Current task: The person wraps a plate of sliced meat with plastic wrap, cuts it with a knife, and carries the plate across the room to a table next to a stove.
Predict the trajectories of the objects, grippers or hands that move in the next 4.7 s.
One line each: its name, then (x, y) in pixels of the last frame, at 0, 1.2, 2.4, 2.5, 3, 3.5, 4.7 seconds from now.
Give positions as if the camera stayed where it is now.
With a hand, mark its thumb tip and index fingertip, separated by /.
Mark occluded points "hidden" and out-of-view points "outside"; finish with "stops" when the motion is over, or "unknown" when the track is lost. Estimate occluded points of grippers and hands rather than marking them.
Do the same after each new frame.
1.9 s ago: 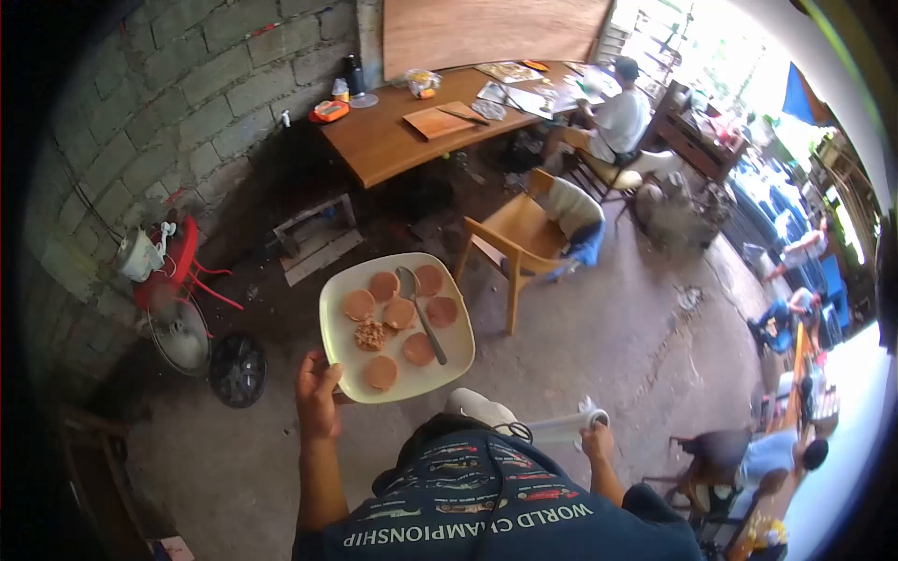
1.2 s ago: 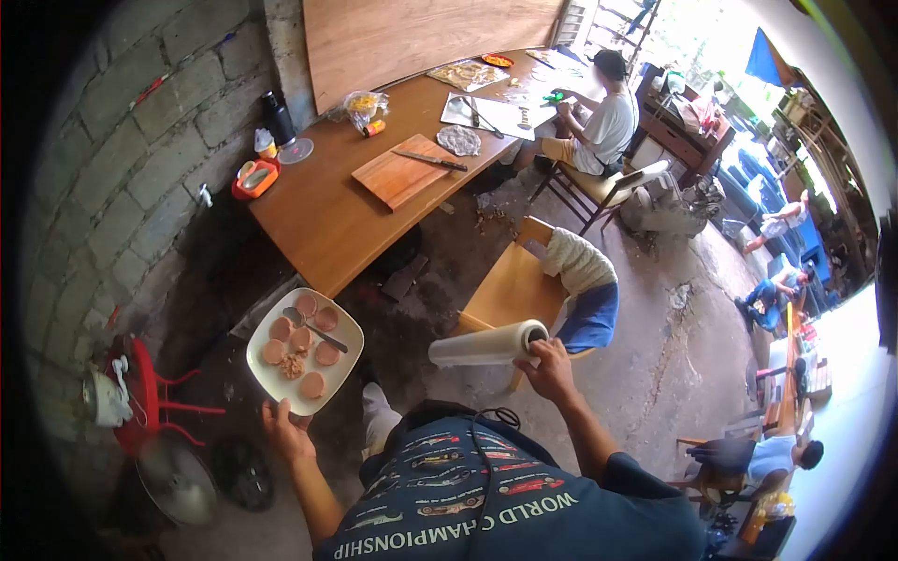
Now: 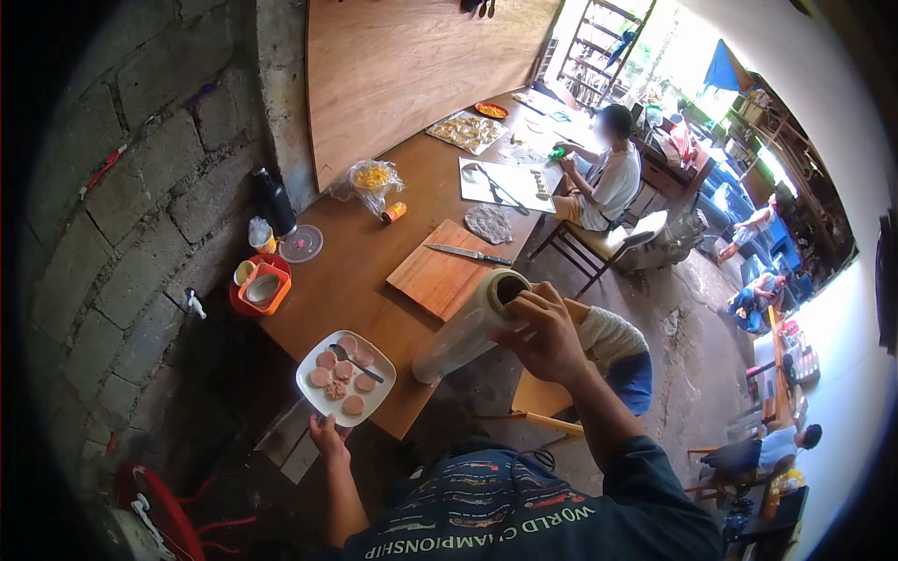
roll of clear plastic wrap: (464, 331) (445, 313) (437, 316) (437, 318) (436, 321) (443, 321) (458, 324)
right hand: (495, 339)/(509, 317) (461, 319)/(469, 291) (458, 324)/(466, 297) (458, 326)/(467, 299) (455, 332)/(462, 305) (462, 333)/(469, 308) (468, 340)/(476, 312)

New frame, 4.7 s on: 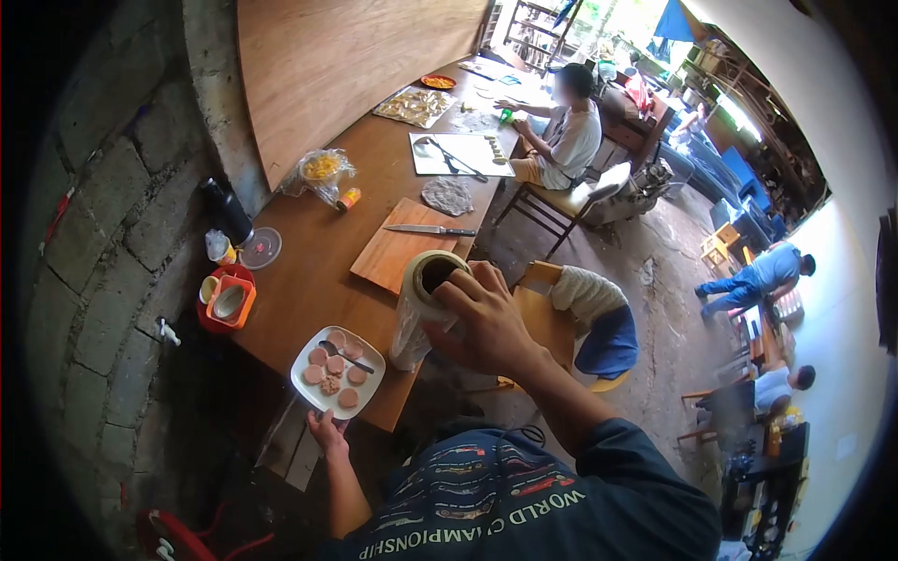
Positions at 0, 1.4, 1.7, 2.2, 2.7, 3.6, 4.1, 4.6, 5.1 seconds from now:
white plate of sliced meat with a spoon: (338, 372) (358, 337) (362, 326) stops
roll of clear plastic wrap: (420, 313) (473, 319) (463, 328) (407, 386) (378, 395) (364, 378) stops
left hand: (330, 410)/(316, 406) (349, 375)/(337, 370) (346, 381)/(347, 376) (290, 419)/(292, 408) (285, 407)/(282, 398) (293, 401)/(292, 401) (290, 397)/(290, 394) (294, 407)/(296, 406) (291, 407)/(293, 407)
right hand: (432, 328)/(436, 297) (534, 288)/(545, 268) (546, 283)/(546, 277) (489, 325)/(483, 331) (463, 355)/(461, 363) (357, 384)/(348, 366) (335, 389)/(329, 385) (338, 398)/(334, 394) (350, 390)/(344, 384)

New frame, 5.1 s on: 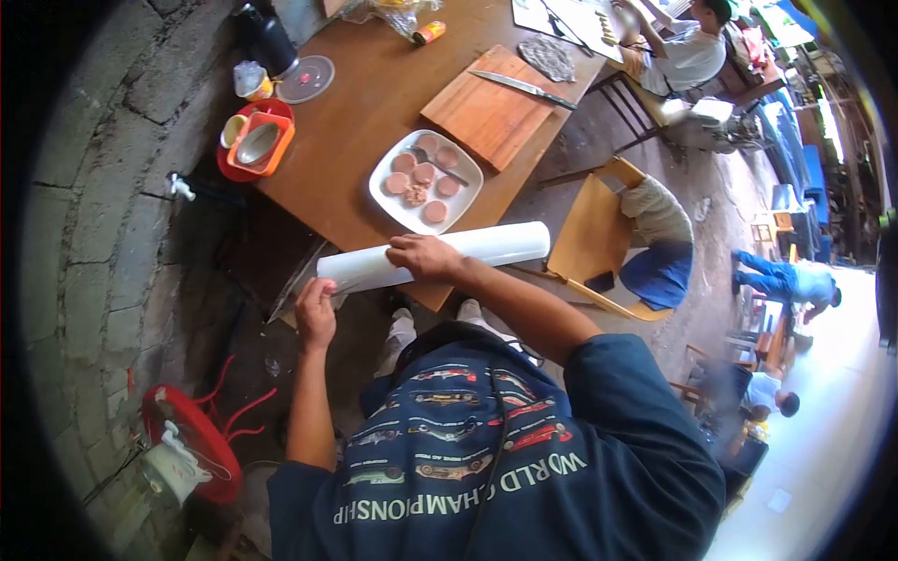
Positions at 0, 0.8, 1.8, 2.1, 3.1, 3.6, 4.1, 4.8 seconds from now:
roll of clear plastic wrap: (434, 257) (440, 250) (430, 258) (436, 260) (448, 268) stops
left hand: (328, 286)/(331, 286) (326, 290)/(328, 295) (324, 288)/(325, 295) (339, 292)/(332, 289) (424, 300)/(421, 300) (435, 285)/(428, 281) (446, 279)/(435, 281) (455, 270)/(441, 267)
right hand: (405, 268)/(399, 260) (407, 259)/(400, 255) (419, 265)/(422, 261) (422, 276)/(420, 270) (542, 260)/(543, 243) stops

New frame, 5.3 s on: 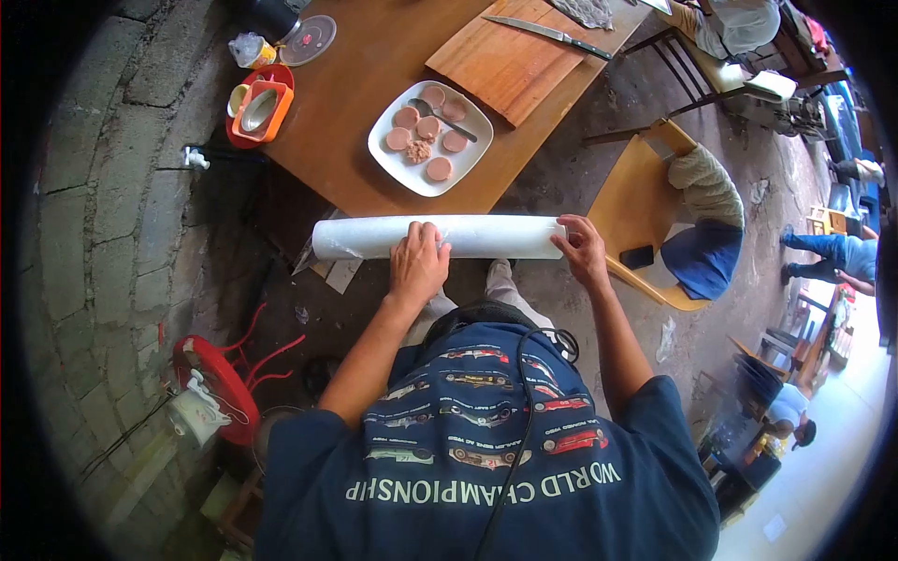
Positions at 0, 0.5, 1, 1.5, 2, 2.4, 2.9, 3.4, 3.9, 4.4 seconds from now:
roll of clear plastic wrap: (439, 237) (444, 237) (452, 240) (455, 242) (460, 243) (461, 241) (461, 245) (462, 245) (467, 244) (470, 242)
left hand: (447, 243)/(436, 236) (441, 246)/(431, 243) (450, 249)/(445, 243) (455, 242)/(446, 243) (463, 246)/(452, 241) (472, 242)/(459, 228) (475, 248)/(464, 250) (484, 232)/(466, 223) (497, 249)/(483, 243) (514, 244)/(510, 240)

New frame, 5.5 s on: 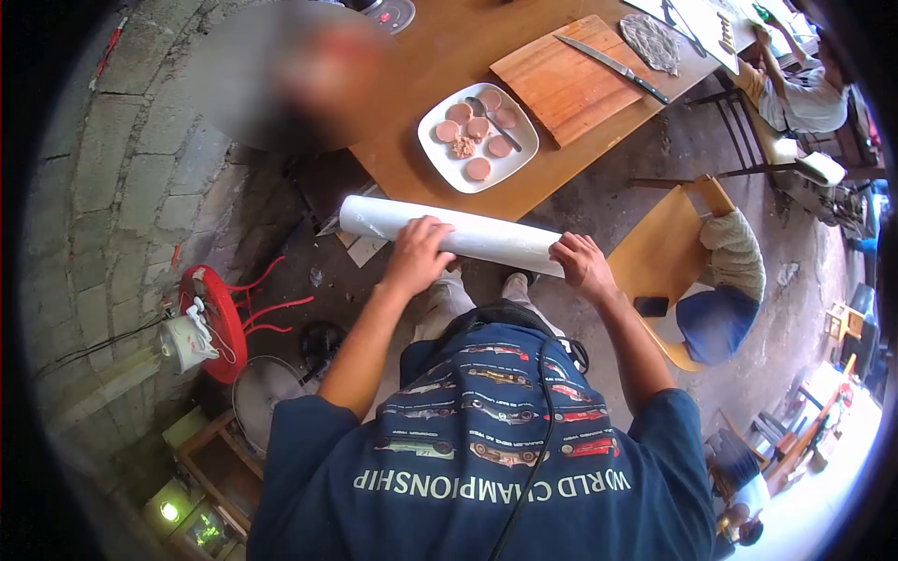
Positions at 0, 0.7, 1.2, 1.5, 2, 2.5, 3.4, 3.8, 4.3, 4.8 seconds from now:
roll of clear plastic wrap: (455, 234) (454, 232) (450, 217) (455, 218) (457, 213) (468, 212) (444, 207) (454, 186) (471, 167) (472, 174)
left hand: (454, 256)/(456, 230) (398, 239)/(397, 215) (365, 182)/(363, 157) (364, 183)/(358, 184) (336, 194)/(339, 203) (329, 223)/(333, 230) (303, 187)/(313, 188) (309, 204)/(315, 201) (306, 215)/(313, 212) (300, 230)/(313, 225)
right hand: (559, 261)/(557, 256) (557, 264)/(554, 255) (550, 247)/(553, 241) (544, 254)/(547, 250) (573, 224)/(574, 222) (613, 153)/(610, 147) (590, 63)/(592, 63) (622, 48)/(615, 48) (607, 17)/(598, 16) (593, 6)/(589, 8)

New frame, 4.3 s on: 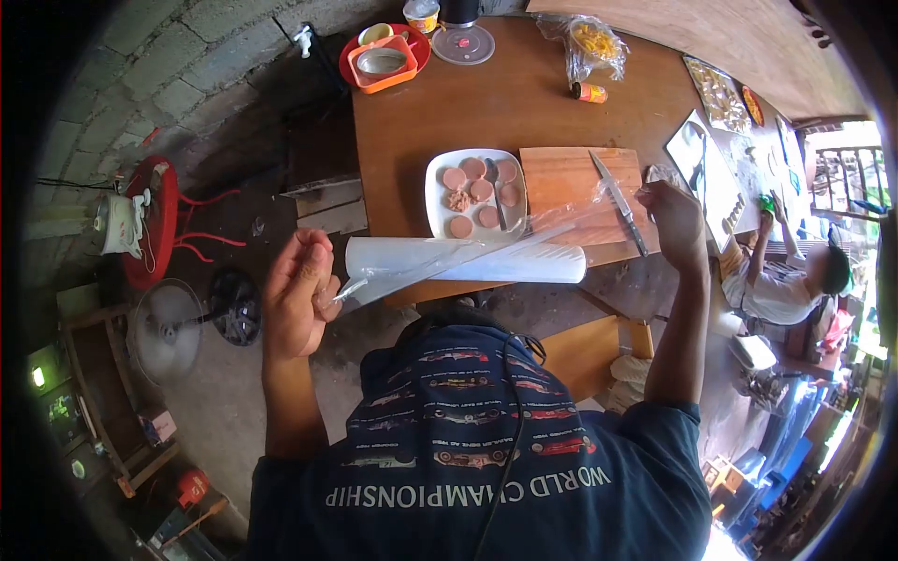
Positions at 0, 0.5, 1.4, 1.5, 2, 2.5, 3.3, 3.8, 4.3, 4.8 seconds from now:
left hand: (317, 245)/(323, 243) (310, 265)/(320, 260) (374, 121)/(374, 119) (375, 120)/(374, 114) (449, 162)/(449, 146) (445, 151)/(446, 148) (441, 154)/(442, 151) (446, 136)/(444, 140) (432, 143)/(442, 154) (430, 139)/(440, 151)
right hand: (649, 199)/(643, 194) (645, 185)/(641, 182) (541, 124)/(543, 123) (539, 125)/(540, 125) (542, 126)/(537, 121) (545, 127)/(546, 123) (498, 148)/(498, 148) (517, 138)/(508, 143) (521, 132)/(511, 139) (520, 135)/(512, 151)

